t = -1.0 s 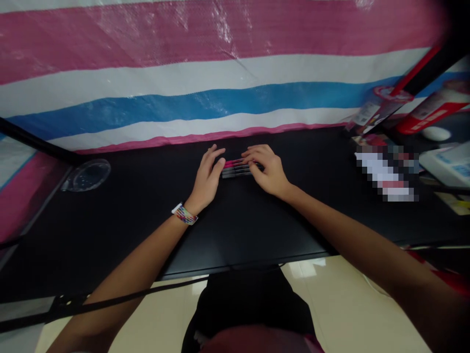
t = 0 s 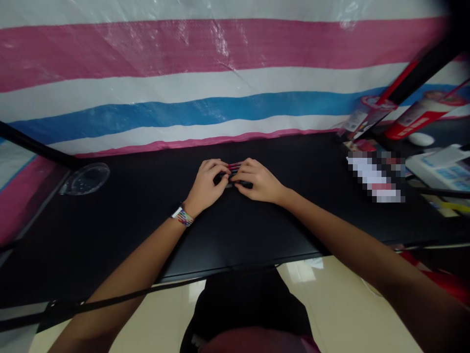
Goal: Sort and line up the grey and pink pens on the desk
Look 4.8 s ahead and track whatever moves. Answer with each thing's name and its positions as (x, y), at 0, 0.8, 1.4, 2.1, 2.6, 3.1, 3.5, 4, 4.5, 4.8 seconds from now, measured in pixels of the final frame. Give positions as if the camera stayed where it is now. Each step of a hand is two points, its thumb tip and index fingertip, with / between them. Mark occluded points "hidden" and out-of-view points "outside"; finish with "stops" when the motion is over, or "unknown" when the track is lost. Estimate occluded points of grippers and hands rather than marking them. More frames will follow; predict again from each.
grey pen: hidden (234, 165) (231, 160) (231, 159) (233, 153) (235, 153) (232, 160) (231, 162) (234, 162) (234, 158)
left hand: (226, 175)/(230, 176) (226, 169)/(227, 167) (220, 165)/(220, 163) (218, 163)/(214, 159) (207, 157)/(207, 154) (210, 159)/(210, 155) (219, 163)/(215, 164) (215, 161)/(216, 153) (221, 164)/(220, 162) (219, 162)/(218, 159)
right hand: (236, 184)/(229, 185) (248, 157)/(247, 159) (248, 158)/(248, 156) (251, 156)/(250, 154) (256, 153)/(257, 148) (258, 152)/(258, 148) (252, 157)/(251, 155) (249, 160)/(250, 156) (249, 161)/(250, 158) (258, 152)/(244, 152)

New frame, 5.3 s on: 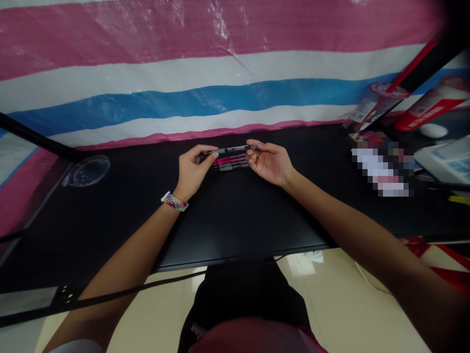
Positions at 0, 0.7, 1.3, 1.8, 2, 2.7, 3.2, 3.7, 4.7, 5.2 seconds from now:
grey pen: (234, 149) (235, 147) (231, 149) (233, 154) (231, 155) (234, 159) stops
grey pen: (234, 167) (234, 167) (234, 167) (234, 167) (234, 167) (234, 167) (234, 167) (232, 177) (234, 155) (229, 153)
left hand: (219, 153)/(218, 149) (220, 153)/(218, 149) (215, 153)/(216, 148) (214, 157)/(216, 157) (213, 157)/(217, 157) (212, 143)/(216, 140) (215, 150)/(225, 151) (208, 147)/(214, 152) (221, 156)/(223, 154) (223, 154)/(220, 152)
right hand: (257, 146)/(248, 141) (258, 142)/(248, 137) (250, 146)/(245, 144) (252, 151)/(243, 151) (253, 152)/(243, 152) (254, 146)/(247, 136) (252, 153)/(243, 147) (235, 177)/(233, 181) (246, 152)/(245, 152) (248, 150)/(246, 145)

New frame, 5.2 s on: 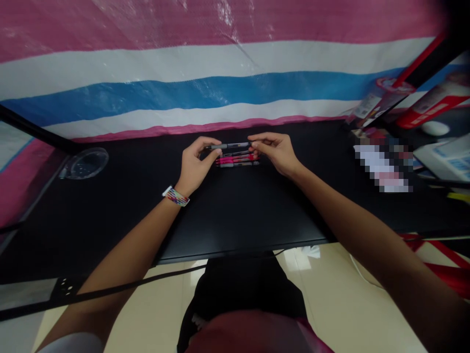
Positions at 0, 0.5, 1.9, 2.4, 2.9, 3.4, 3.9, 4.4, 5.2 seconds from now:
left hand: (224, 148)/(221, 146) (220, 146)/(215, 146) (214, 141)/(213, 158) (222, 150)/(212, 131) (217, 145)/(218, 150) (217, 148)/(217, 144) (218, 146)/(218, 143) (220, 146)/(221, 148) (222, 148)/(222, 149)
right hand: (250, 144)/(248, 140) (251, 142)/(251, 140) (253, 142)/(252, 138) (253, 142)/(251, 139) (251, 143)/(250, 140) (261, 134)/(247, 135) (261, 129)/(247, 133) (249, 136)/(246, 139) (258, 132)/(247, 136)

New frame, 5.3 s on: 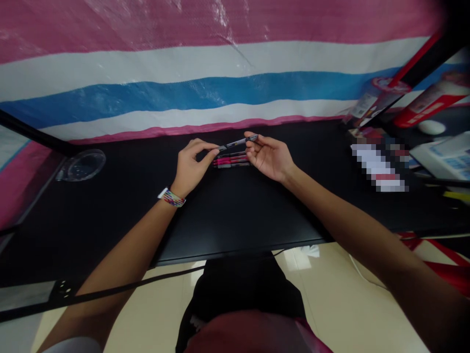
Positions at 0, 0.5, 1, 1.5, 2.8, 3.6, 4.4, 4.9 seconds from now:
grey pen: (235, 143) (231, 147) (232, 149) (233, 148) (233, 152) (234, 157) stops
grey pen: (234, 165) (234, 165) (234, 165) (234, 165) (234, 165) (234, 165) (234, 165) (230, 176)
left hand: (219, 150)/(220, 150) (223, 153)/(222, 148) (220, 150)/(220, 160) (223, 153)/(223, 151) (215, 153)/(222, 151) (213, 143)/(218, 136) (214, 146)/(221, 146) (216, 150)/(220, 149)
right hand: (255, 133)/(246, 136) (249, 136)/(244, 136) (245, 142)/(243, 141) (245, 140)/(245, 143) (254, 149)/(244, 150) (254, 139)/(246, 133) (242, 157)/(236, 162) (235, 179)/(230, 179)

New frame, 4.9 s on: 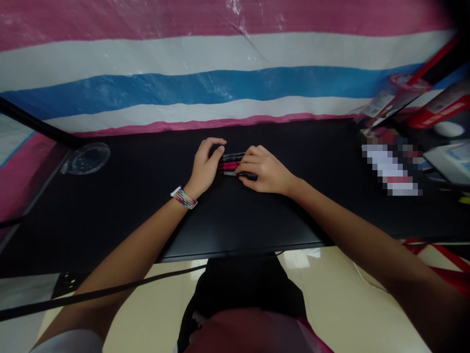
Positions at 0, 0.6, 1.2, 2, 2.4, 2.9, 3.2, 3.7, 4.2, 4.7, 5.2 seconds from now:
grey pen: (238, 174) (241, 153) (240, 149) (241, 144) (241, 146) (240, 137) (241, 141) (239, 145) (240, 144) (241, 145) (243, 141)
left hand: (222, 147)/(226, 145) (233, 154)/(235, 151) (229, 155)/(232, 149) (224, 145)/(221, 149) (223, 146)/(219, 145) (214, 140)/(213, 138) (218, 143)/(218, 143) (222, 144)/(222, 137) (225, 148)/(221, 133) (224, 147)/(224, 147) (224, 142)/(222, 141)
right hand: (240, 177)/(235, 176) (256, 142)/(253, 147) (255, 145)/(255, 143) (258, 143)/(260, 140) (257, 144)/(259, 141) (263, 137)/(266, 133) (262, 140)/(264, 136) (257, 145)/(258, 140) (257, 144)/(257, 140) (257, 145)/(258, 141) (265, 138)/(256, 132)

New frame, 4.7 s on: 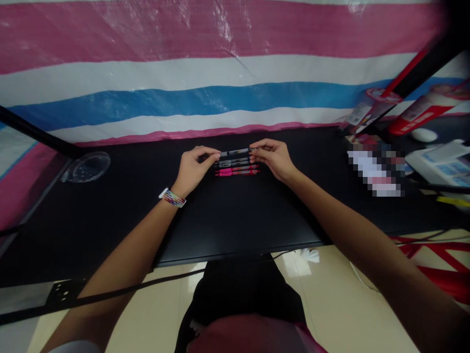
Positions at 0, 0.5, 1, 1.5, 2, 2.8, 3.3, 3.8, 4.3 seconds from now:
left hand: (221, 154)/(221, 153) (220, 149)/(219, 148) (223, 153)/(213, 139) (223, 153)/(222, 151) (224, 154)/(221, 150) (221, 152)/(219, 148) (217, 155)/(221, 153) (216, 158)/(222, 157) (216, 159)/(222, 159)
right hand: (251, 152)/(252, 148) (258, 145)/(250, 140) (261, 148)/(254, 145) (261, 142)/(254, 144) (260, 143)/(254, 142) (258, 140)/(250, 141) (255, 153)/(248, 152) stops

